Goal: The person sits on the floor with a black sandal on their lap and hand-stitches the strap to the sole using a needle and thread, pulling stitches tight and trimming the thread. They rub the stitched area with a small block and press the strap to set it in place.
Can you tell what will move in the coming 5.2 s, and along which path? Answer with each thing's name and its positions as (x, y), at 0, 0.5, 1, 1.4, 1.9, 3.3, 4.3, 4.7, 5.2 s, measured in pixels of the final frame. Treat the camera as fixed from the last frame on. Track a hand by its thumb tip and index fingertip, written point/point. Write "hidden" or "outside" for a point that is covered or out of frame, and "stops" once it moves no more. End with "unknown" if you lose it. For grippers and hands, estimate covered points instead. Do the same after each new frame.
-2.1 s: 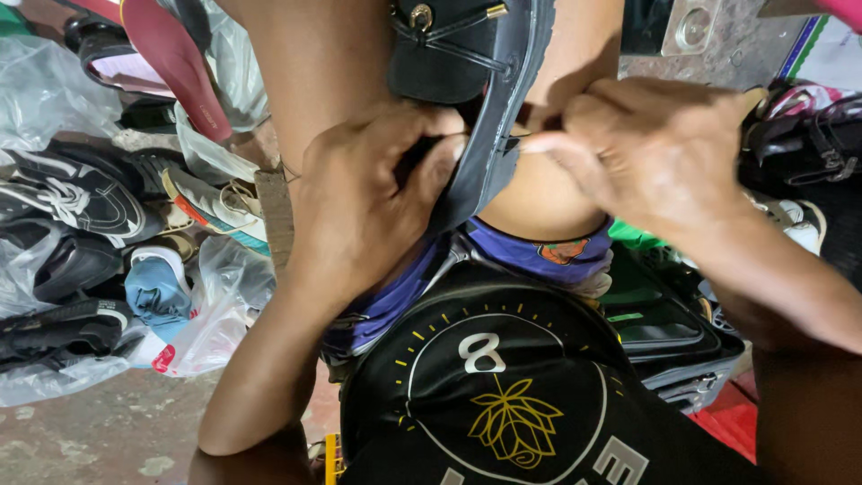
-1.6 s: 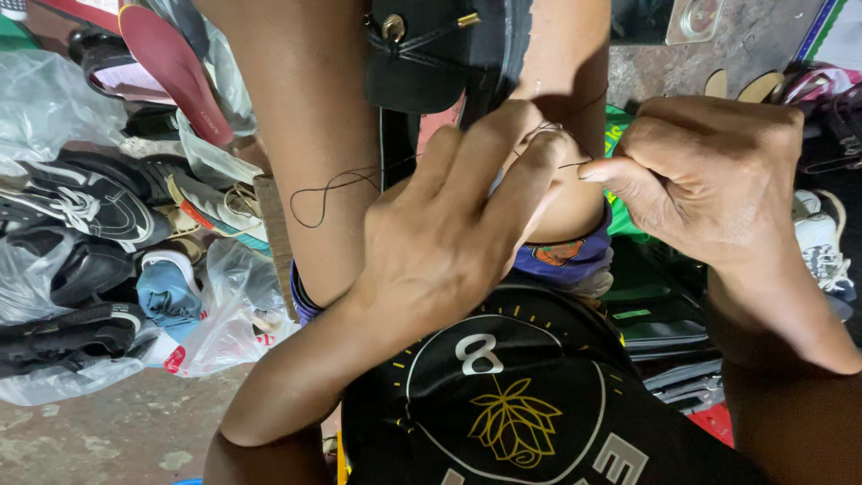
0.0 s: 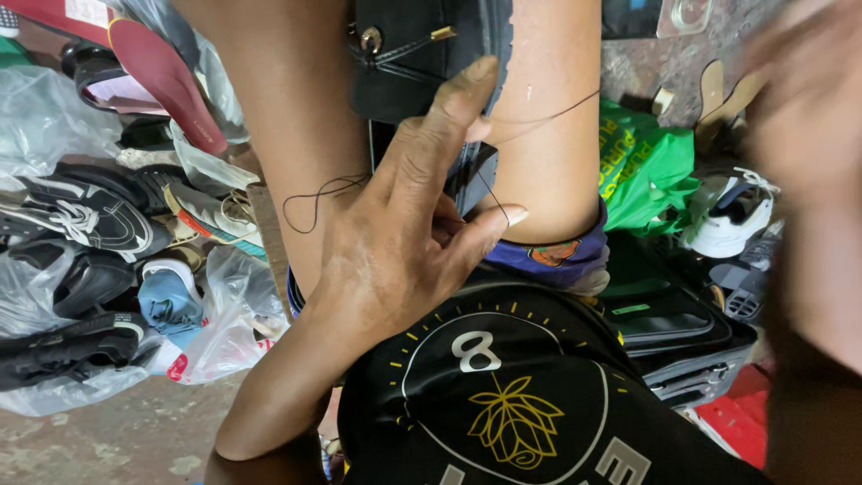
black loafer-style shoe with gold trim: (428, 81) (428, 107) (432, 108) (432, 105) (435, 102) (403, 14) (438, 98) (418, 113) (428, 106)
brass-handled stitching awl: hidden (595, 164) (524, 173) (526, 168) hidden (502, 142) (549, 174) (495, 177) (502, 173)
black stitching thread: (519, 135) (527, 133) (354, 175) (348, 170) (516, 135) (556, 56) (272, 170) stops
left hand: (510, 213)/(456, 84) (368, 179)/(380, 143) (325, 168)/(288, 238) (296, 180)/(280, 163) (418, 168)/(386, 187) (405, 181)/(379, 210) (441, 166)/(424, 148) (419, 171)/(425, 145) (444, 171)/(435, 129)
right hand: (728, 31)/outside (597, 153)/(589, 80) (440, 198)/(504, 102) (445, 205)/(504, 97) (498, 205)/(554, 75) (441, 102)/(467, 113) (540, 184)/(535, 158) (499, 182)/(475, 151) (523, 185)/(486, 151)

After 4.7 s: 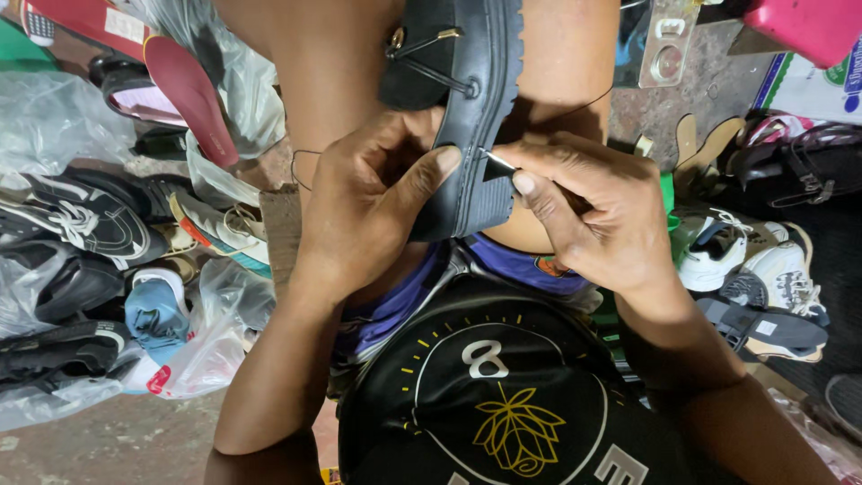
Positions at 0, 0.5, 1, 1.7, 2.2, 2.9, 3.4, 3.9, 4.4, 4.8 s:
black loafer-style shoe with gold trim: (458, 101) (468, 96) (464, 94) (469, 101) (466, 105) (466, 108) (472, 105) (470, 94) (471, 87) (483, 83)
brass-handled stitching awl: (519, 170) (525, 166) (510, 156) (560, 157) (562, 154) (518, 156) (505, 154) (607, 124) (579, 175) (547, 153)
black stitching thread: (303, 155) (303, 155) (303, 155) (332, 159) (319, 168) (300, 180) (300, 178) (550, 130) (356, 185) (337, 186)
left hand: (451, 158)/(456, 138) (472, 161)/(467, 122) (466, 170)/(464, 119) (442, 170)/(445, 141) (397, 157)/(420, 161) (446, 152)/(446, 129) (451, 155)/(444, 137) (465, 178)/(446, 155) (534, 180)/(552, 135) (501, 169)/(504, 132)
right hand: (521, 175)/(502, 144) (543, 179)/(511, 144) (533, 157)/(507, 141) (525, 162)/(513, 146) (532, 156)/(528, 141) (522, 159)/(526, 146) (500, 149)/(525, 131) (598, 128)/(657, 146) (576, 185)/(641, 183) (537, 161)/(560, 135)

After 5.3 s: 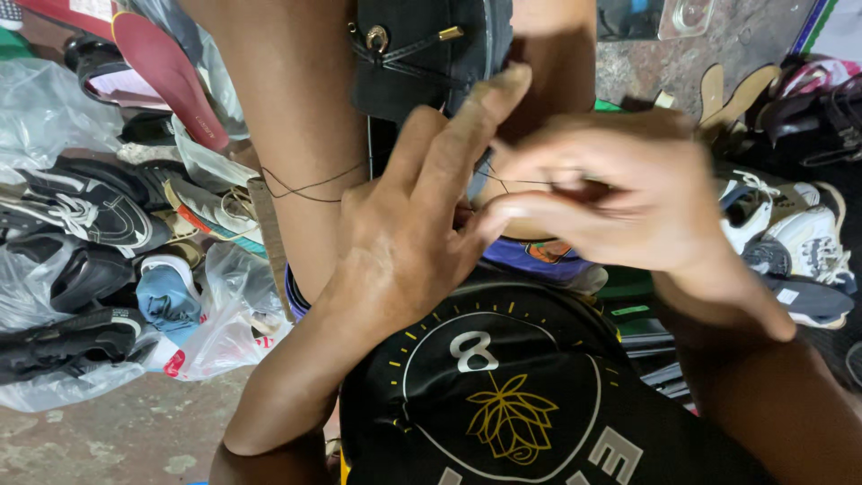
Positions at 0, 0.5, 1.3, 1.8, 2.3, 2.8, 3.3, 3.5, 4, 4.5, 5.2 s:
black loafer-style shoe with gold trim: (428, 78) (423, 73) (431, 84) (429, 97) (438, 87) (438, 91) (435, 77) (429, 64) (430, 62) (426, 94) (427, 93)
brass-handled stitching awl: (572, 185) (582, 171) (600, 142) (525, 161) (553, 178) (529, 163) (520, 149) (496, 156) (511, 136) (670, 111) (499, 156)
black stitching thread: (323, 186) (517, 126) (529, 125) (328, 182) (278, 150) (291, 148) (283, 135) (270, 143) (276, 135) (539, 101) (271, 152)
left hand: (505, 201)/(504, 91) (516, 213)/(474, 84) (398, 162)/(393, 140) (250, 157)/(228, 226) (429, 167)/(408, 153) (410, 176)/(385, 210) (439, 160)/(416, 149) (428, 170)/(407, 165) (444, 177)/(415, 140) (432, 165)/(426, 141) (432, 171)/(431, 120)

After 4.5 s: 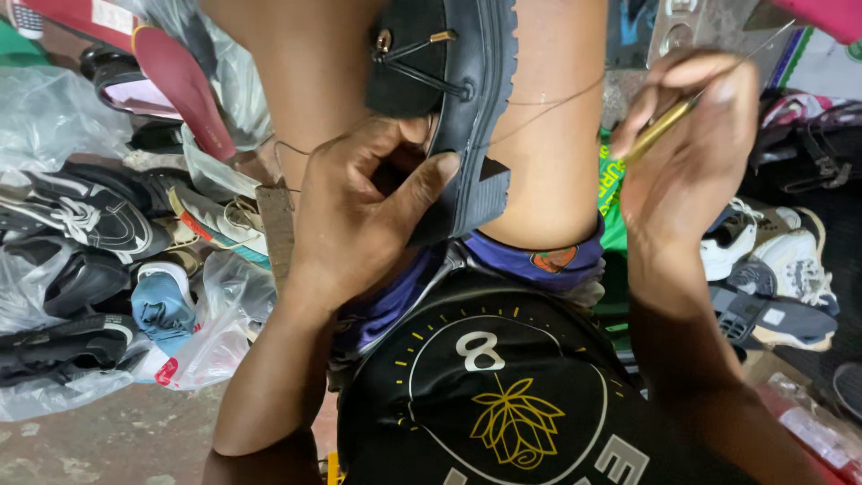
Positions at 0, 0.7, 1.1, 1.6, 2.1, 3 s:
brass-handled stitching awl: (663, 124) (510, 158) (522, 152) (498, 139) (551, 146) (557, 133)
black stitching thread: (545, 110) (298, 149) (298, 149) (298, 149) (346, 194) (391, 175)
left hand: (448, 166)/(442, 144) (448, 171)/(449, 125) (467, 164)/(460, 124) (455, 165)/(452, 119) (277, 158)/(282, 169) (351, 168)/(374, 182)
right hand: (724, 80)/(663, 97) (521, 171)/(502, 136) (540, 157)/(515, 131) (518, 135)/(493, 123) (525, 148)/(518, 134) (528, 131)/(531, 131)

